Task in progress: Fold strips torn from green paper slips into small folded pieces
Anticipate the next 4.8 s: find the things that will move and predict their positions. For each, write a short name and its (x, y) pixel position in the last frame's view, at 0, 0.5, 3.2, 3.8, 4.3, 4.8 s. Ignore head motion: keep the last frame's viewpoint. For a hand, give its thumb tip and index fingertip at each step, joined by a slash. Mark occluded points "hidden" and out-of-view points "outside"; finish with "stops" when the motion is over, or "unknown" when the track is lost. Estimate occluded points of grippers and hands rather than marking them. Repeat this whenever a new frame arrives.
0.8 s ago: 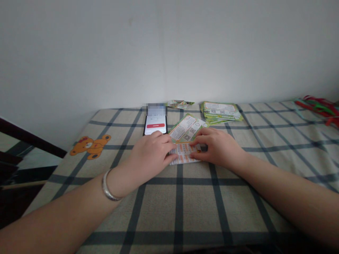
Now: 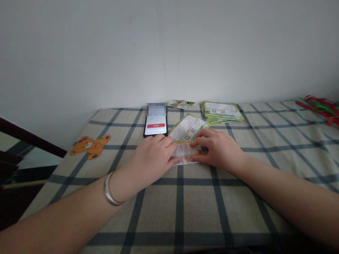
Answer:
left hand: (180, 160)/(173, 151) (180, 158)/(179, 160) (173, 166)/(174, 169) (166, 165)/(169, 172) (165, 162)/(168, 174) (167, 161)/(169, 169)
right hand: (190, 157)/(193, 147) (191, 157)/(190, 156) unknown

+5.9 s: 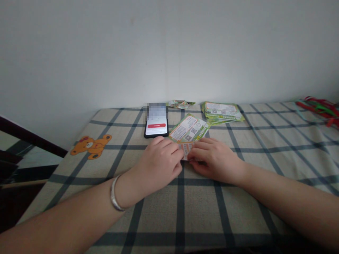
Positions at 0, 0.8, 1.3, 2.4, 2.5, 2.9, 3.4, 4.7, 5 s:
left hand: (178, 160)/(177, 161) (184, 157)/(181, 161) (182, 154)/(180, 158) (176, 150)/(176, 153) (177, 149)/(177, 153) (177, 150)/(178, 154) (181, 153)/(182, 154) (172, 149)/(173, 151) (171, 149)/(172, 151)
right hand: (193, 161)/(193, 162) (191, 159)/(192, 161) (198, 155)/(197, 157) (206, 151)/(205, 151) (206, 149)/(205, 149) (206, 147)/(204, 146) (193, 156)/(191, 156) (206, 153)/(204, 155) (207, 153)/(206, 154)

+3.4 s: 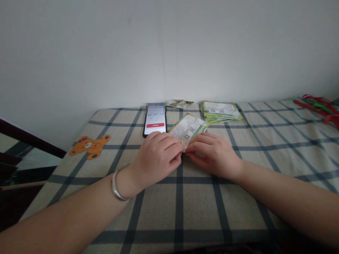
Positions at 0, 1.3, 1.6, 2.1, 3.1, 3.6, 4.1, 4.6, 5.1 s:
white and orange printed paper strip: (185, 145) (185, 144) (185, 144) (186, 146) (185, 148) (184, 149) (185, 151) (185, 153) (186, 155)
left hand: (178, 151)/(179, 152) (170, 147)/(171, 149) (169, 147)/(170, 150) (174, 150)/(175, 150) (171, 149)/(173, 149) (172, 149)/(175, 148) (175, 151)/(178, 150) (176, 152)/(179, 151) (177, 153)/(180, 152)
right hand: (190, 154)/(188, 154) (202, 151)/(201, 152) (204, 151)/(202, 152) (201, 154)/(199, 155) (201, 160)/(190, 160) (197, 162)/(187, 162) (194, 168)/(187, 169) (192, 167)/(186, 170) (197, 164)/(189, 164)

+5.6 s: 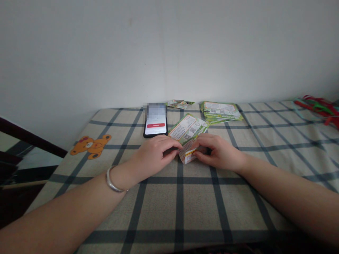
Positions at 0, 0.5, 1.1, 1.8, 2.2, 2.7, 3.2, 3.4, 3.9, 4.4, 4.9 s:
white and orange printed paper strip: (188, 153) (187, 153) (186, 154) (186, 153) (186, 152) (186, 149) (185, 148) (186, 151) (187, 146) (191, 143) (190, 144)
left hand: (176, 151)/(181, 149) (179, 149)/(181, 146) (180, 152)/(182, 150) (179, 150)/(180, 149) (179, 149)/(180, 148) (181, 149)/(179, 143) (177, 144)/(176, 141) (178, 146)/(178, 143) (179, 147)/(179, 144) (180, 147)/(180, 148) (179, 145)/(179, 145)
right hand: (194, 154)/(189, 153) (192, 151)/(190, 147) (190, 151)/(189, 146) (192, 148)/(190, 142) (192, 147)/(194, 149) (193, 143)/(199, 146) (191, 147)/(196, 142) (190, 149)/(193, 144) (193, 142)/(198, 144) (195, 139)/(201, 141) (194, 140)/(201, 142)

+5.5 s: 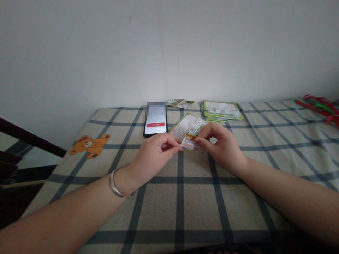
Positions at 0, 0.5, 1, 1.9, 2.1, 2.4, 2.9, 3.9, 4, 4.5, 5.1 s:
white and orange printed paper strip: (192, 143) (187, 147) (187, 152) (186, 146) (186, 146) (187, 147) (184, 145) (184, 147) (184, 146) (185, 148) (185, 151)
left hand: (181, 148)/(180, 149) (182, 146)/(181, 143) (181, 148)/(181, 148) (177, 142)/(177, 137) (177, 142)/(177, 137) (178, 142)/(178, 139) (175, 139)/(173, 138) (175, 142)/(174, 142) (175, 141)/(173, 141) (175, 142)/(174, 143) (173, 145)/(174, 146)
right hand: (196, 138)/(202, 141) (191, 145)/(197, 147) (190, 148)/(194, 148) (192, 145)/(193, 137) (192, 144)/(193, 138) (191, 143)/(192, 138) (191, 144)/(190, 136) (190, 147)/(190, 139) (190, 146)/(189, 138) (191, 145)/(194, 143) (193, 146)/(193, 147)

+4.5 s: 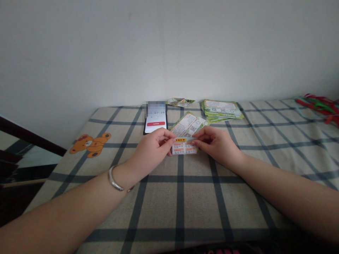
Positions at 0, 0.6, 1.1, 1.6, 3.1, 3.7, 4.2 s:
left hand: (175, 141)/(174, 141) (173, 143)/(174, 144) (173, 145)/(174, 146) (175, 146)/(175, 144) (176, 150)/(175, 152) (178, 154)/(174, 153) (177, 154)/(173, 154)
right hand: (191, 143)/(194, 141) (193, 144)/(193, 145) (192, 145)/(193, 145) (191, 145)/(191, 143) (188, 151)/(187, 151) (187, 157)/(188, 154) (186, 156)/(189, 153)

